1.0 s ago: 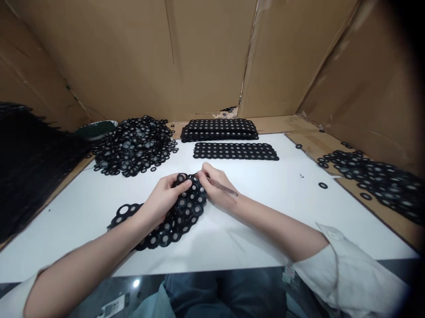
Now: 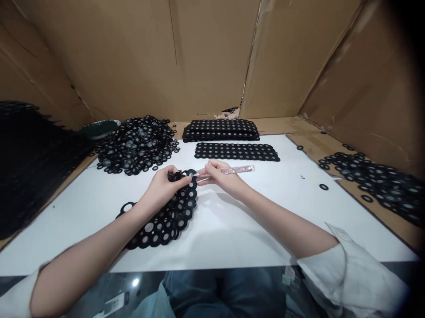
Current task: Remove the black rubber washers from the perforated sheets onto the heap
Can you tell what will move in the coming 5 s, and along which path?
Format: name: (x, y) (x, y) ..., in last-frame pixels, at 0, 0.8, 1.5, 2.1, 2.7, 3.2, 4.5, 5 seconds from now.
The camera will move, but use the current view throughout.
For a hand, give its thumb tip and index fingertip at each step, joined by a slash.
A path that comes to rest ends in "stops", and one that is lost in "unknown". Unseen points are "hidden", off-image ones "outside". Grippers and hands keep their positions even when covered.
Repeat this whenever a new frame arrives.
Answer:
black perforated rubber washer sheet: (166, 218) (166, 219) (168, 221) (164, 219) (168, 220) (162, 224) (150, 224) (130, 225)
handful of black rubber washers: hidden hidden hidden hidden (179, 172) (149, 152) hidden hidden
left hand: (193, 179)/(185, 181) (194, 181)/(193, 179) (196, 184)/(186, 175) (159, 158)/(166, 166) (183, 172)/(182, 180) (148, 151)/(151, 157) (173, 202)/(178, 197) (179, 204)/(187, 193)
right hand: (204, 164)/(208, 174) (210, 162)/(214, 171) (203, 173)/(197, 171) (193, 183)/(197, 188) (192, 182)/(194, 189) (192, 171)/(190, 181) (185, 186)/(182, 197) (188, 187)/(196, 187)

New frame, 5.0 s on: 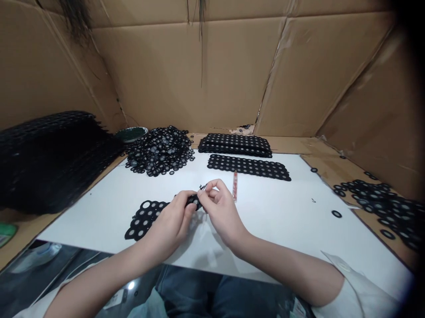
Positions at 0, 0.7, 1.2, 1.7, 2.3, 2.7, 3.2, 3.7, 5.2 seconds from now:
black perforated rubber washer sheet: (154, 215) (169, 218) (168, 219) (170, 221) (170, 220) (167, 223) (160, 206) (164, 205) (169, 206)
left hand: (193, 205)/(199, 197) (164, 171)/(171, 179) (147, 193)/(144, 202) (146, 214)/(145, 216) (154, 186)/(157, 186) (176, 191)/(171, 205) (188, 208)/(184, 218) (183, 214)/(179, 223) (178, 220)/(173, 230)
right hand: (202, 192)/(207, 193) (200, 201)/(201, 198) (197, 208)/(204, 204) (198, 210)/(203, 210) (193, 218)/(192, 219) (194, 217)/(191, 217) (189, 214)/(192, 215) (190, 211)/(194, 211) (192, 221)/(200, 210)

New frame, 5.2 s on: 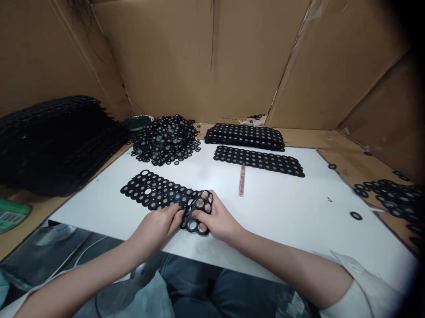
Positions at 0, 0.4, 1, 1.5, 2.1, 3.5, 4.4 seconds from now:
black perforated rubber washer sheet: (171, 196) (170, 203) (173, 209) (171, 198) (173, 208) (180, 217) (179, 203)
left hand: (180, 210)/(175, 220) (162, 193)/(157, 208) (171, 184)/(167, 197) (195, 212)/(189, 211) (191, 194)/(185, 204) (175, 193)/(174, 198) (172, 144)/(169, 150)
right hand: (194, 212)/(203, 202) (196, 217)/(194, 209) (194, 211)/(195, 213) (192, 211)/(193, 210) (192, 208)/(190, 210) (196, 208)/(201, 213) (200, 189)/(201, 197)

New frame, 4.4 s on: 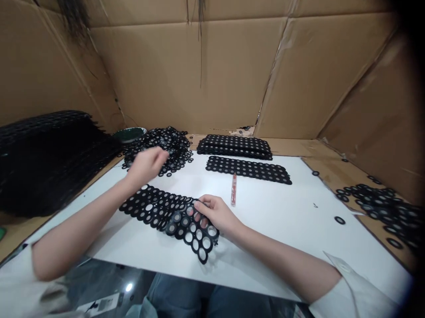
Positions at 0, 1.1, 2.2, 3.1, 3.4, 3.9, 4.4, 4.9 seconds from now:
black perforated rubber washer sheet: (173, 217) (180, 215) (178, 213) (180, 211) (179, 216) (180, 209) (181, 215) (185, 212)
left hand: (166, 157)/(163, 163) (183, 214)/(178, 224) (164, 204)/(160, 214) (184, 224)/(179, 228) (166, 201)/(163, 210) (184, 225)/(182, 229) (166, 204)/(167, 209) (179, 216)/(176, 226)
right hand: (194, 202)/(195, 210) (189, 218)/(198, 209) (191, 217)/(201, 206) (192, 220)/(193, 210) (192, 225)/(190, 218) (195, 223)/(191, 217) (193, 220)/(190, 215) (192, 221)/(190, 213)

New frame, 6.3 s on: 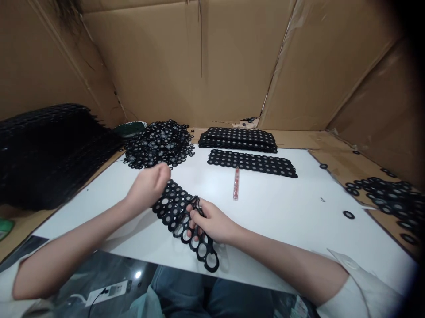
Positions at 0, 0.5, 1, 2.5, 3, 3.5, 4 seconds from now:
black perforated rubber washer sheet: (181, 216) (183, 214) (185, 223) (190, 216) (183, 212) (191, 218) (189, 213)
left hand: (172, 172)/(172, 184) (180, 177)/(178, 189) (195, 198)/(188, 204) (190, 201)/(191, 204) (164, 172)/(168, 180) (192, 205)/(194, 212) (177, 194)/(179, 196)
right hand: (190, 210)/(188, 213) (193, 212)/(191, 211) (192, 209)/(190, 211) (196, 200)/(194, 205) (190, 208)/(195, 212) (191, 202)/(195, 211) (189, 213)/(190, 212)

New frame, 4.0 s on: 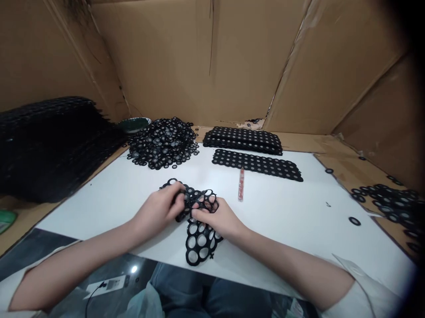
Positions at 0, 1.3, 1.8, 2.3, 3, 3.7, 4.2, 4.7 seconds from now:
black perforated rubber washer sheet: (193, 212) (194, 206) (209, 212) (208, 208) (210, 204) (212, 199) stops
left hand: (182, 192)/(183, 195) (156, 133)/(149, 125) (189, 207)/(197, 184) (213, 190)/(212, 195) (200, 179)/(199, 188) (209, 193)/(206, 199) (204, 193)/(199, 199) (196, 176)/(193, 186)
right hand: (193, 213)/(194, 211) (204, 203)/(203, 185) (213, 198)/(212, 192) (210, 192)/(208, 198) (211, 189)/(213, 192) (213, 188)/(218, 189) stops

